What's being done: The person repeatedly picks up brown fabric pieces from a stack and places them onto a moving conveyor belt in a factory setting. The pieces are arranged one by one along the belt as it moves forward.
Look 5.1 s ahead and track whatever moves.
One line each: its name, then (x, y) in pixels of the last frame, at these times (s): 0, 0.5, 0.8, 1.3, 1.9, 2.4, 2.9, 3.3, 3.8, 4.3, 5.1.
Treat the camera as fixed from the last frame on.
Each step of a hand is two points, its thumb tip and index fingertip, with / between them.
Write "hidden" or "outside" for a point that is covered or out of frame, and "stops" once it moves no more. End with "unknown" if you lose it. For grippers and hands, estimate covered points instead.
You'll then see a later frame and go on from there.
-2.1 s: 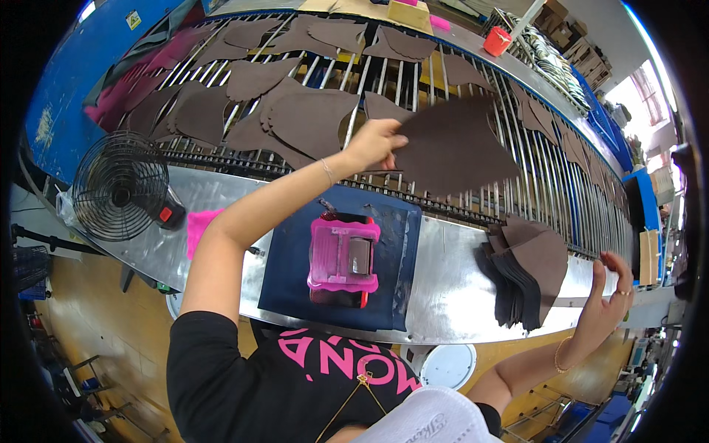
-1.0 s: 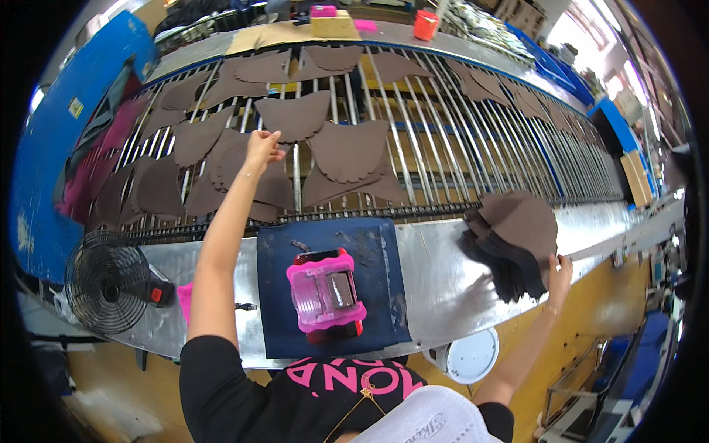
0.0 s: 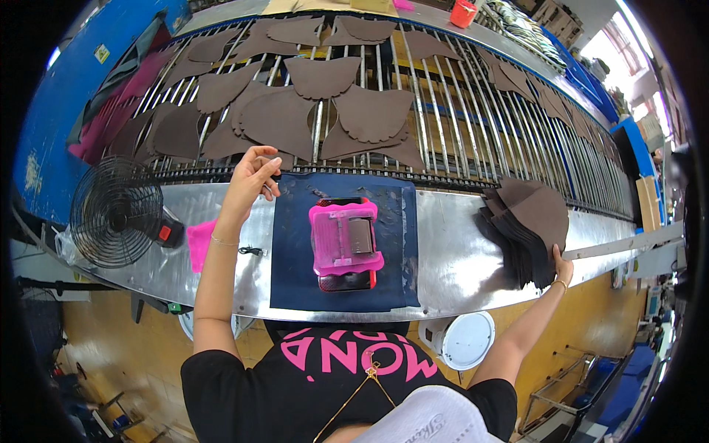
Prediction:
brown scalloped fabric piece: (542, 216) (555, 209) (477, 120) (313, 182) (501, 224) (502, 174) (380, 113) (371, 121) (360, 117) stops
left hand: (277, 159)/(275, 153) (292, 158)/(292, 151) (327, 170)/(327, 138) (200, 217)/(202, 213) (385, 241)/(385, 228) (488, 129)/(471, 115) (350, 116)/(341, 101) (343, 125)/(326, 110) (317, 143)/(307, 115) (313, 153)/(306, 121) (316, 160)/(310, 128)
right hand: (551, 246)/(562, 254) (579, 238)/(582, 237) (515, 203)/(513, 194) (374, 230)/(371, 228) (517, 265)/(518, 262) (568, 236)/(569, 229) (562, 261)/(558, 263) (552, 255)/(557, 265) (549, 250)/(554, 261) (548, 253)/(551, 267) (573, 244)/(577, 240)

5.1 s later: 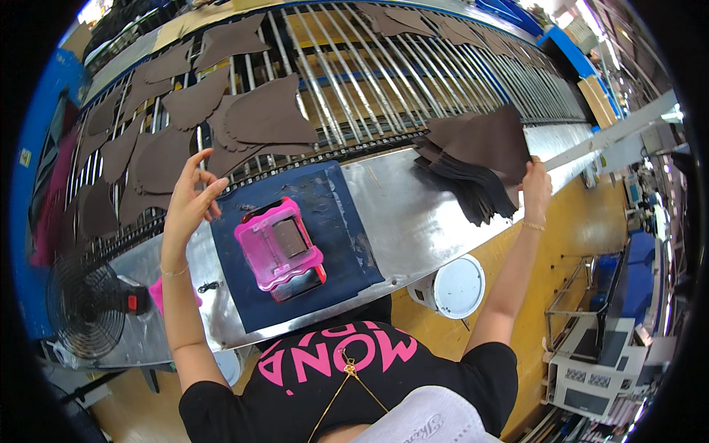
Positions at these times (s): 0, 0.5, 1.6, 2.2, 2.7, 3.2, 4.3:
brown scalloped fabric piece: (487, 142) (260, 119) (425, 157) (345, 91) (322, 111) stops
brown scalloped fabric piece: hidden (482, 145) (482, 145) (482, 145) (482, 145) (482, 145) (229, 128)
left hand: (225, 181)/(212, 151) (158, 217)/(162, 209) (320, 213)/(313, 200) (205, 235)/(194, 210) (217, 219)/(208, 191) (222, 219)/(211, 188) (138, 238)/(138, 223)
right hand: (529, 165)/(532, 160) (331, 202)/(334, 188) (466, 203)/(464, 198) (341, 116)/(342, 110) (498, 156)/(504, 159) (504, 177)/(518, 186) (302, 198)/(304, 183)

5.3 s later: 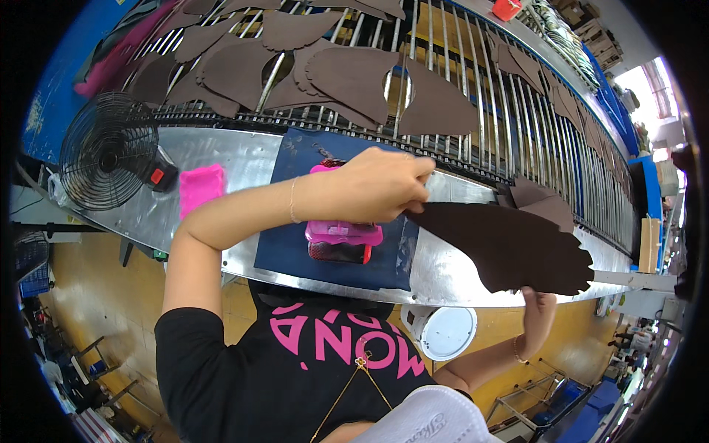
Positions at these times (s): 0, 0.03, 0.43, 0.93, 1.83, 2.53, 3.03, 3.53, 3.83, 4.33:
brown scalloped fabric piece: (512, 246) (513, 246) (519, 142) (472, 77) (424, 85) stops
brown scalloped fabric piece: (551, 210) (551, 210) (551, 210) (551, 210) (551, 210) (551, 210) (549, 121) (323, 98) (379, 173) (524, 234)
left hand: (411, 208)/(406, 200) (424, 205)/(417, 197) (451, 67)/(443, 61) outside (263, 102)/(265, 78) (273, 116)/(274, 87) (355, 126)/(360, 83) (178, 156)/(180, 151) (271, 180)/(269, 175) (431, 211)/(461, 164)
right hand: (517, 283)/(522, 278) (528, 284)/(532, 278) (562, 182)/(563, 189) (458, 111)/(466, 108) (556, 255)/(561, 266) (545, 262)/(544, 277) (570, 215)/(561, 207) (365, 190)/(369, 180) (423, 211)/(426, 204) (565, 279)/(566, 276)

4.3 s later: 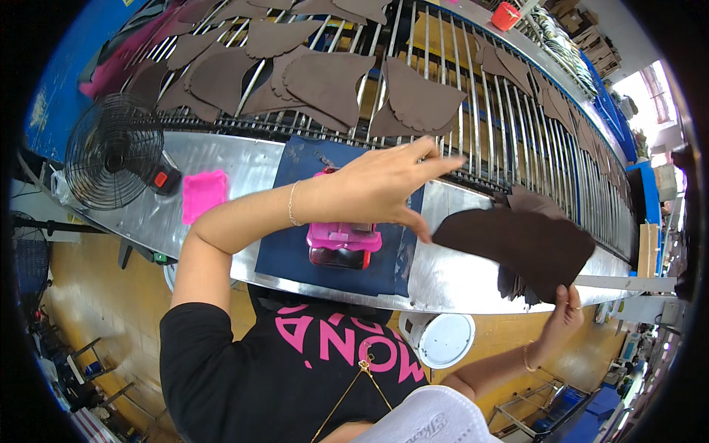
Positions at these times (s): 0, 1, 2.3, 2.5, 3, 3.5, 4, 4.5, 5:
brown scalloped fabric piece: (521, 244) (376, 49) (353, 41) stops
brown scalloped fabric piece: (543, 229) (543, 229) (544, 231) (573, 211) (357, 94) (379, 197) (511, 183) (400, 108) (396, 107)
left hand: (427, 221)/(456, 176) (359, 64)/(360, 61) (272, 103)/(276, 104) (332, 124)/(336, 118) (212, 137)/(219, 129) (281, 194)/(280, 191) (406, 183)/(405, 167) (255, 153)/(252, 138) (275, 146)/(276, 130)
right hand: (562, 285)/(562, 283) (555, 267)/(561, 259) (560, 274)/(561, 275) (582, 276)/(584, 268) (394, 200)/(400, 186) (424, 227)/(428, 219) (530, 246)/(531, 236) (443, 141)/(443, 139) (547, 251)/(558, 259)

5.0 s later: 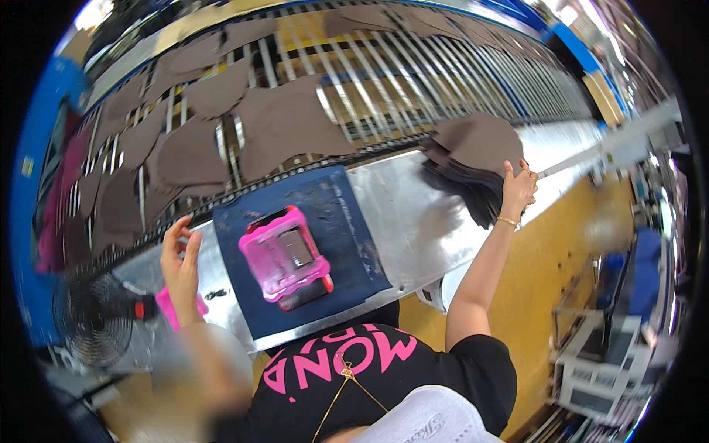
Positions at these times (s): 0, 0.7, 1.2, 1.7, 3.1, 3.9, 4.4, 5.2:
brown scalloped fabric piece: (487, 144) (496, 150) (302, 110) (229, 224) (284, 112) (259, 132) stops
brown scalloped fabric piece: hidden hidden (479, 155) (479, 155) (479, 155) (480, 94) (214, 158) (437, 194)
left hand: (198, 235)/(191, 220) (221, 229)/(209, 210) (229, 211)/(209, 179) (152, 290)/(147, 284) (247, 130)/(240, 121) (277, 155)/(259, 120) (123, 277)/(124, 267) (323, 230)/(313, 222)
right hand: (504, 163)/(519, 163) (527, 171)/(532, 167) (405, 164)/(416, 148) (302, 232)/(297, 221) (518, 182)/(528, 183) (540, 152)/(539, 145) (290, 236)/(289, 226) (474, 220)/(487, 227)

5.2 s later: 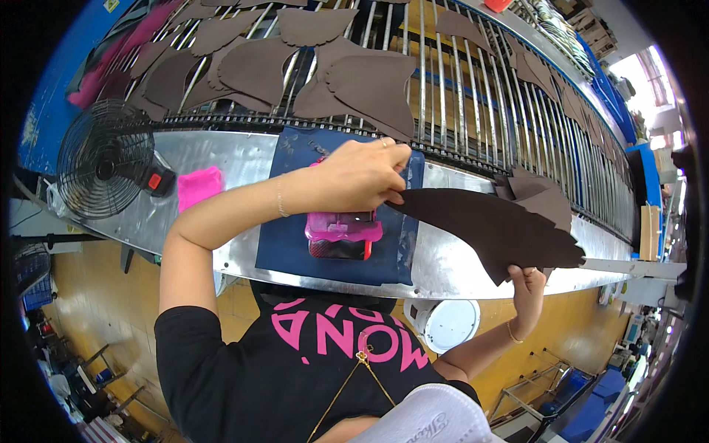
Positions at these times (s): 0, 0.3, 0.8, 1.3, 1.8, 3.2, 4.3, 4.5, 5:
brown scalloped fabric piece: (498, 227) (526, 140) (459, 105) (448, 107) stops
brown scalloped fabric piece: (548, 205) (548, 205) (548, 205) (548, 205) (548, 205) (392, 178) (455, 115) stops
left hand: (397, 200)/(392, 188) (396, 102)/(402, 79) (272, 96)/(269, 77) (292, 102)/(289, 76) (293, 114)/(290, 81) (286, 181)/(288, 175) (271, 131)/(268, 109) (264, 132)/(264, 105) (292, 139)/(293, 106)
right hand: (509, 267)/(515, 279) (517, 191)/(524, 182) (459, 124)/(460, 128) (551, 251)/(554, 262) (550, 257)/(555, 271) (425, 218)/(426, 212) (493, 143)/(495, 141) (513, 146)/(520, 142) (549, 251)/(549, 268)

